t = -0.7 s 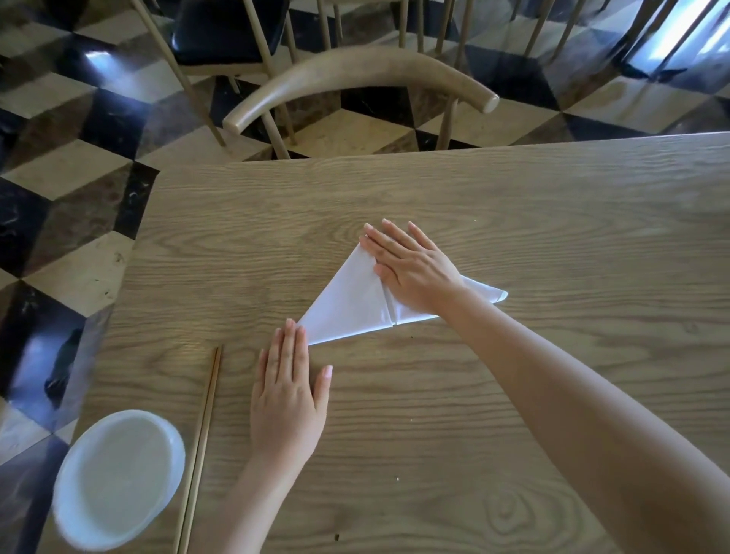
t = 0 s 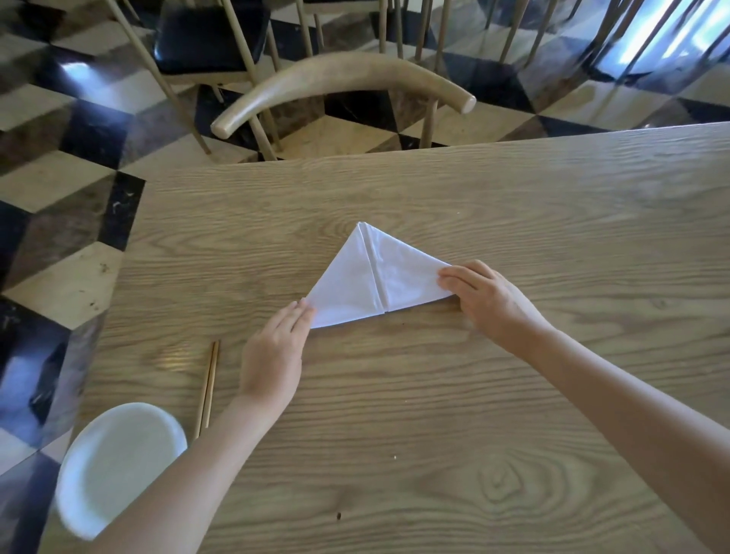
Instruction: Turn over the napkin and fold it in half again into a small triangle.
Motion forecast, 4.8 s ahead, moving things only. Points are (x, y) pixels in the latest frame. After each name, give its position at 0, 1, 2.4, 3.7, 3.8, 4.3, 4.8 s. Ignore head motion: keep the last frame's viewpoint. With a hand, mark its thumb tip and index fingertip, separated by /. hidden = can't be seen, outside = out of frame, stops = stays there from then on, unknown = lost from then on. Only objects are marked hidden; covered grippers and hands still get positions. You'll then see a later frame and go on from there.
white cloth napkin: (378, 278) (382, 225) (359, 286) (349, 291) (348, 290) (355, 296) (351, 296)
left hand: (280, 339)/(307, 310) (262, 223)/(264, 213) (285, 279)/(288, 276) (276, 290)/(286, 282) (273, 291)/(285, 284) (269, 287)/(271, 264) (327, 289)/(318, 261)
right hand: (468, 289)/(442, 281) (503, 165)/(501, 167) (313, 244)/(321, 254) (399, 339)/(400, 334) (404, 334)/(403, 332) (409, 315)/(416, 275) (364, 298)/(373, 263)

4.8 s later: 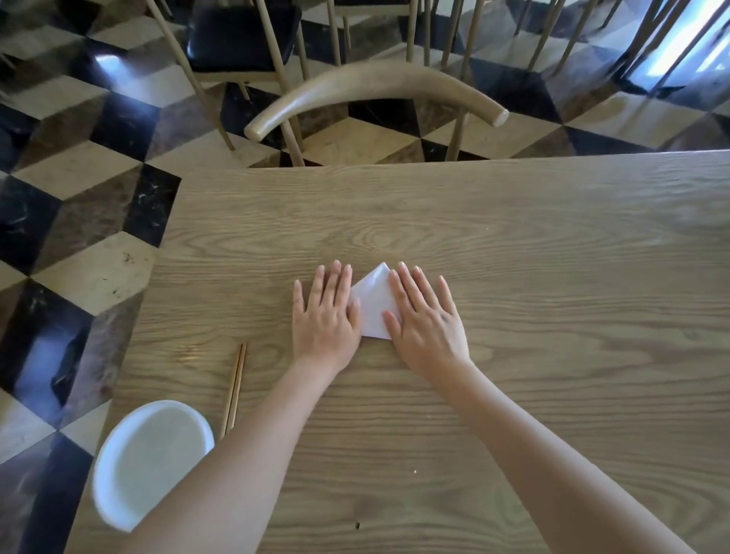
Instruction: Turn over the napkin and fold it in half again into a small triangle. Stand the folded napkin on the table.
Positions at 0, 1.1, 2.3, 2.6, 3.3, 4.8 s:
white cloth napkin: (375, 306) (376, 323) (392, 321) (374, 285) (292, 348) (320, 424)
left hand: (354, 299)/(344, 269) (387, 279)/(362, 285) (356, 361)/(367, 377) (309, 344)/(316, 341) (292, 375)/(297, 404) (304, 519)/(293, 505)
right hand: (389, 310)/(399, 274) (405, 316)/(418, 331) (448, 328)/(454, 342) (437, 307)/(437, 323) (343, 409)/(336, 354) (345, 337)/(340, 344)

